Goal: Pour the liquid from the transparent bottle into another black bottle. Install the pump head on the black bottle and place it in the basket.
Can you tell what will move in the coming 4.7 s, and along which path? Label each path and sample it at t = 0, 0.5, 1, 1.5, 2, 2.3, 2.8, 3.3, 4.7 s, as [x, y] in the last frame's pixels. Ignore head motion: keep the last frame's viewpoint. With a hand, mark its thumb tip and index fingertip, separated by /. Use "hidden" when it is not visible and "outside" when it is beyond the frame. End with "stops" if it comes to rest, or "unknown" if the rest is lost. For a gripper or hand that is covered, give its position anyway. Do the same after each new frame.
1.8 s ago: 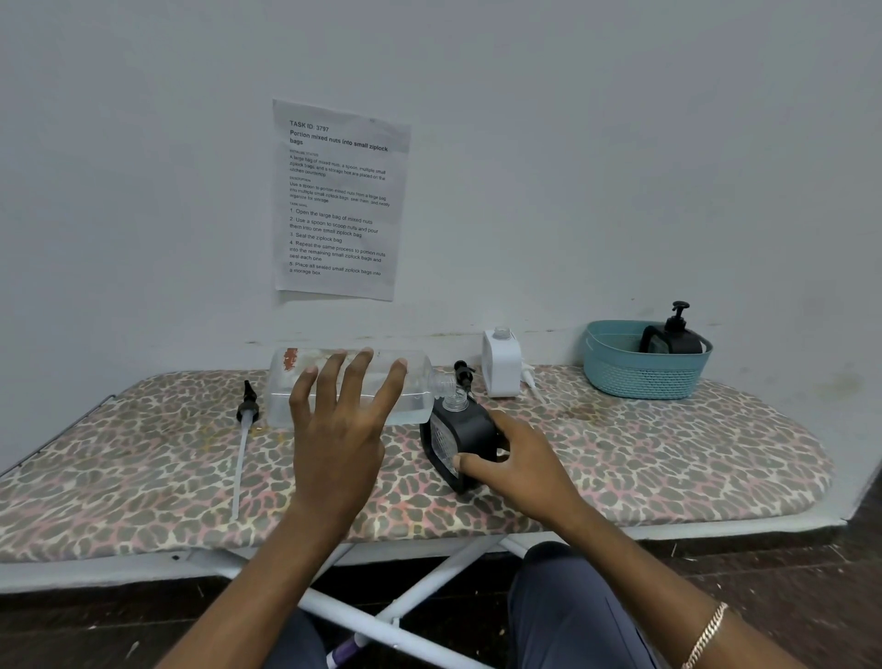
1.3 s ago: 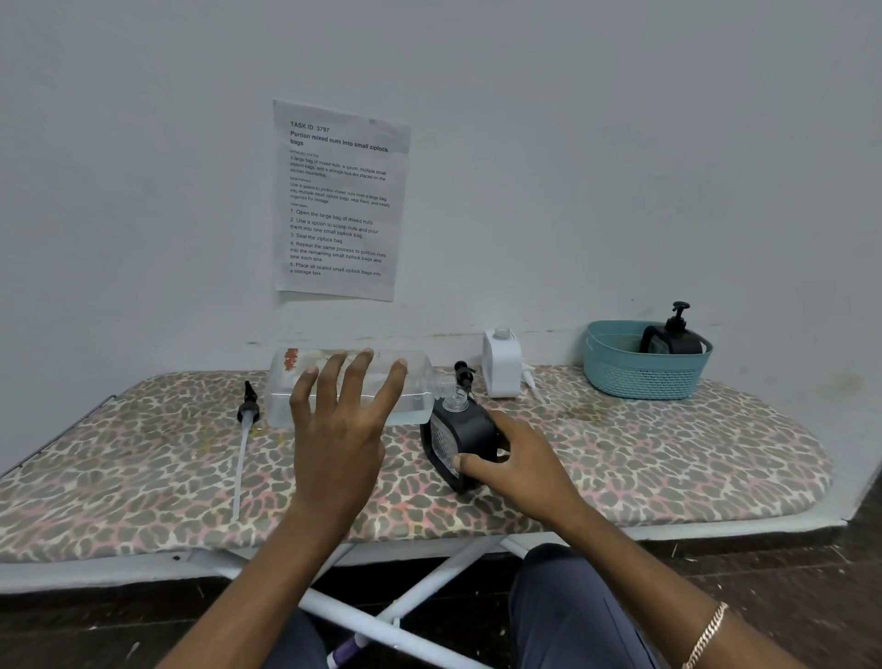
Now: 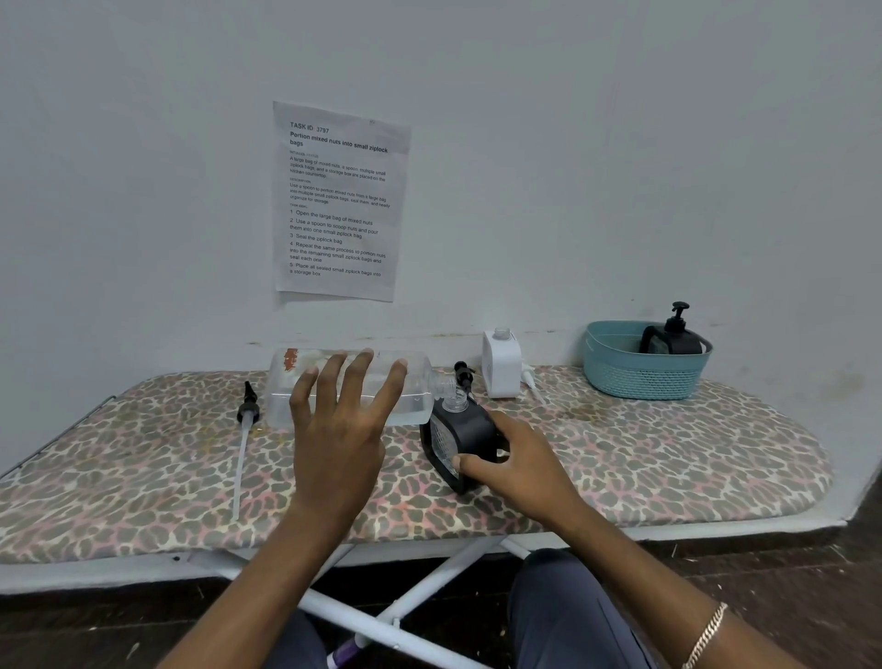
transparent plastic bottle: [358, 389] [358, 388] [358, 389] [358, 389] [352, 392] [350, 384] [326, 396] [332, 399] [333, 399]
black square dispenser bottle: [463, 441] [463, 442] [463, 443] [463, 442] [462, 441] [460, 440] [453, 440] [447, 439] [430, 437]
left hand: [336, 429]/[381, 367] [333, 430]/[380, 366] [335, 428]/[380, 366] [337, 427]/[381, 365] [346, 425]/[371, 360] [372, 403]/[337, 358] [355, 397]/[313, 380] [361, 404]/[318, 387] [438, 459]/[419, 427]
right hand: [459, 457]/[463, 423] [460, 457]/[465, 425] [460, 457]/[464, 425] [460, 456]/[465, 425] [461, 455]/[466, 422] [461, 455]/[466, 422] [441, 453]/[457, 419] [431, 459]/[447, 435] [481, 462]/[460, 439]

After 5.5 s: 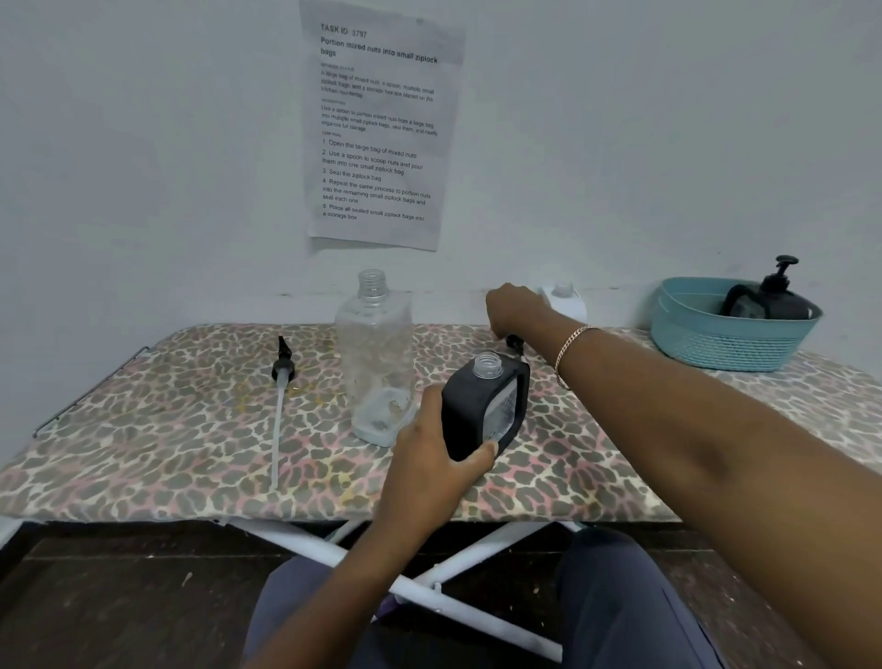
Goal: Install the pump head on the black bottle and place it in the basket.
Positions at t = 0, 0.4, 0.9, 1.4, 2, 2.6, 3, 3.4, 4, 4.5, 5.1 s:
black square dispenser bottle: [487, 408] [493, 409] [493, 413] [498, 424] [501, 431] stops
black pump head with short tube: [515, 343] [513, 336] [509, 237] [513, 291] [510, 360] stops
left hand: [495, 440]/[468, 404] [501, 442]/[472, 411] [496, 442]/[475, 397] [496, 449]/[479, 395] [499, 455]/[482, 400] [498, 453]/[481, 402] [498, 453]/[481, 400] [497, 452]/[481, 399] [497, 452]/[480, 398] [498, 450]/[480, 404] [510, 451]/[482, 411]
right hand: [506, 323]/[500, 318] [510, 327]/[508, 322] [520, 246]/[507, 240] [520, 300]/[504, 283] [511, 369]/[507, 344] [506, 380]/[493, 345] [483, 380]/[500, 353] [494, 379]/[499, 367] [490, 380]/[497, 370] [499, 381]/[490, 362] [493, 377]/[487, 356]

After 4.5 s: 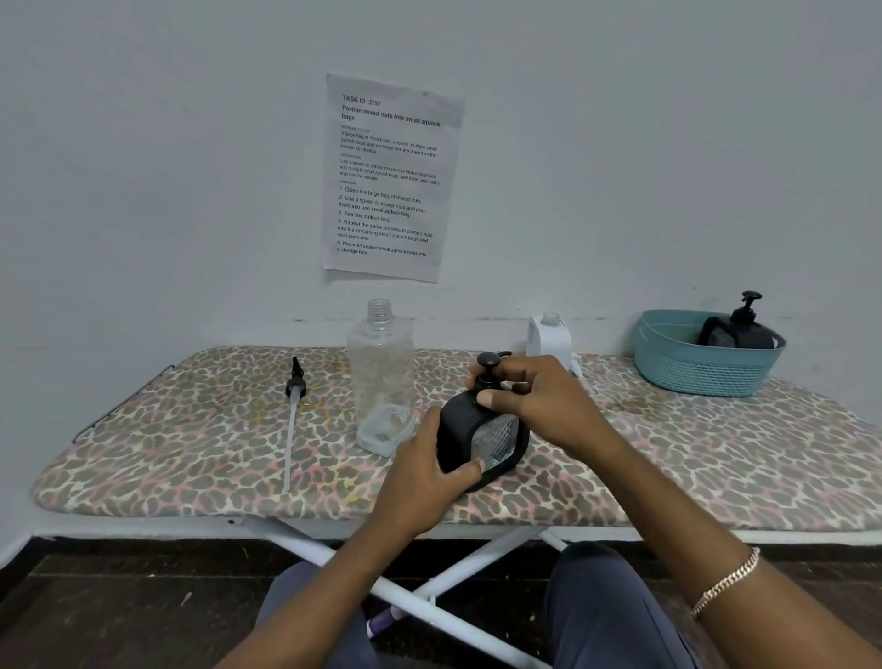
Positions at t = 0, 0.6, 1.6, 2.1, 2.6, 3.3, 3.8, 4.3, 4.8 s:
black square dispenser bottle: [482, 440] [481, 439] [478, 439] [477, 439] [497, 441] [608, 380] [705, 254] [705, 288] [703, 309]
black pump head with short tube: [487, 379] [487, 379] [488, 380] [487, 380] [506, 388] [631, 324] [738, 196] [721, 243] [714, 275]
left hand: [481, 457]/[466, 416] [491, 457]/[468, 422] [489, 460]/[467, 426] [487, 460]/[464, 433] [491, 465]/[476, 417] [581, 394]/[574, 341] [663, 254]/[640, 245] [685, 284]/[676, 274] [677, 311]/[681, 299]
right hand: [481, 395]/[474, 379] [476, 391]/[471, 373] [473, 393]/[475, 367] [474, 394]/[476, 373] [489, 426]/[477, 372] [629, 369]/[634, 355] [718, 240]/[741, 238] [703, 279]/[743, 277] [688, 303]/[727, 302]

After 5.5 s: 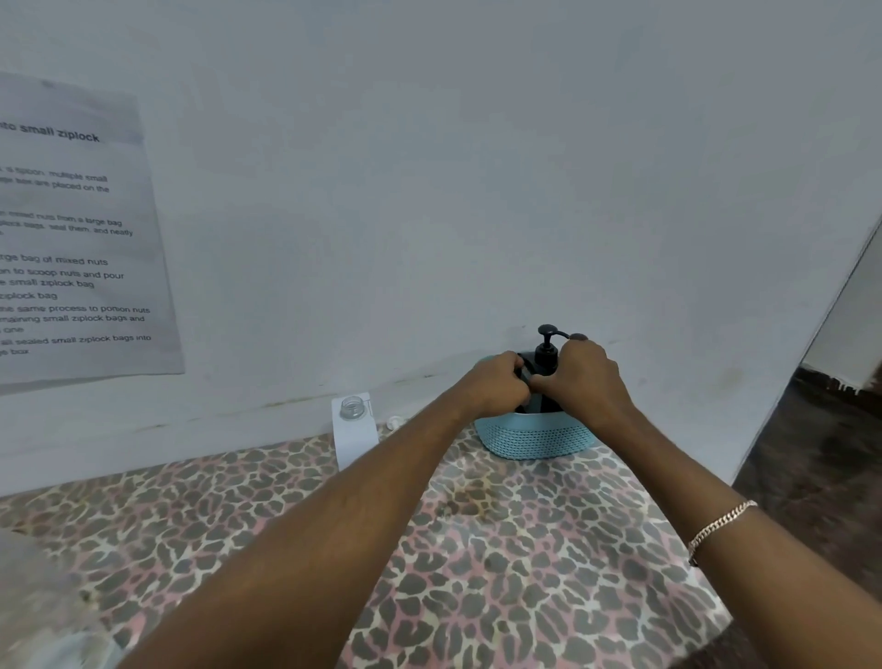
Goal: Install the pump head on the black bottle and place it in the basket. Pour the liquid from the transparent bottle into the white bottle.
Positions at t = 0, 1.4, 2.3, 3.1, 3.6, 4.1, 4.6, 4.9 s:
transparent plastic bottle: [39, 614] [39, 614] [39, 614] [16, 623] [46, 605] [107, 606] [90, 598] [91, 596]
white square dispenser bottle: [356, 435] [356, 435] [357, 444] [365, 435] [336, 487] [301, 592] [279, 627] [278, 630]
left hand: [517, 394]/[523, 377] [520, 407]/[516, 372] [153, 617]/[145, 566] outside outside outside/[1, 637] outside/[39, 622] outside/[38, 617]
right hand: [530, 377]/[561, 383] [537, 397]/[552, 398] [324, 469]/[369, 425] [328, 463]/[375, 433] [304, 534]/[346, 489] outside/[304, 593] outside/[281, 633] outside/[271, 640]

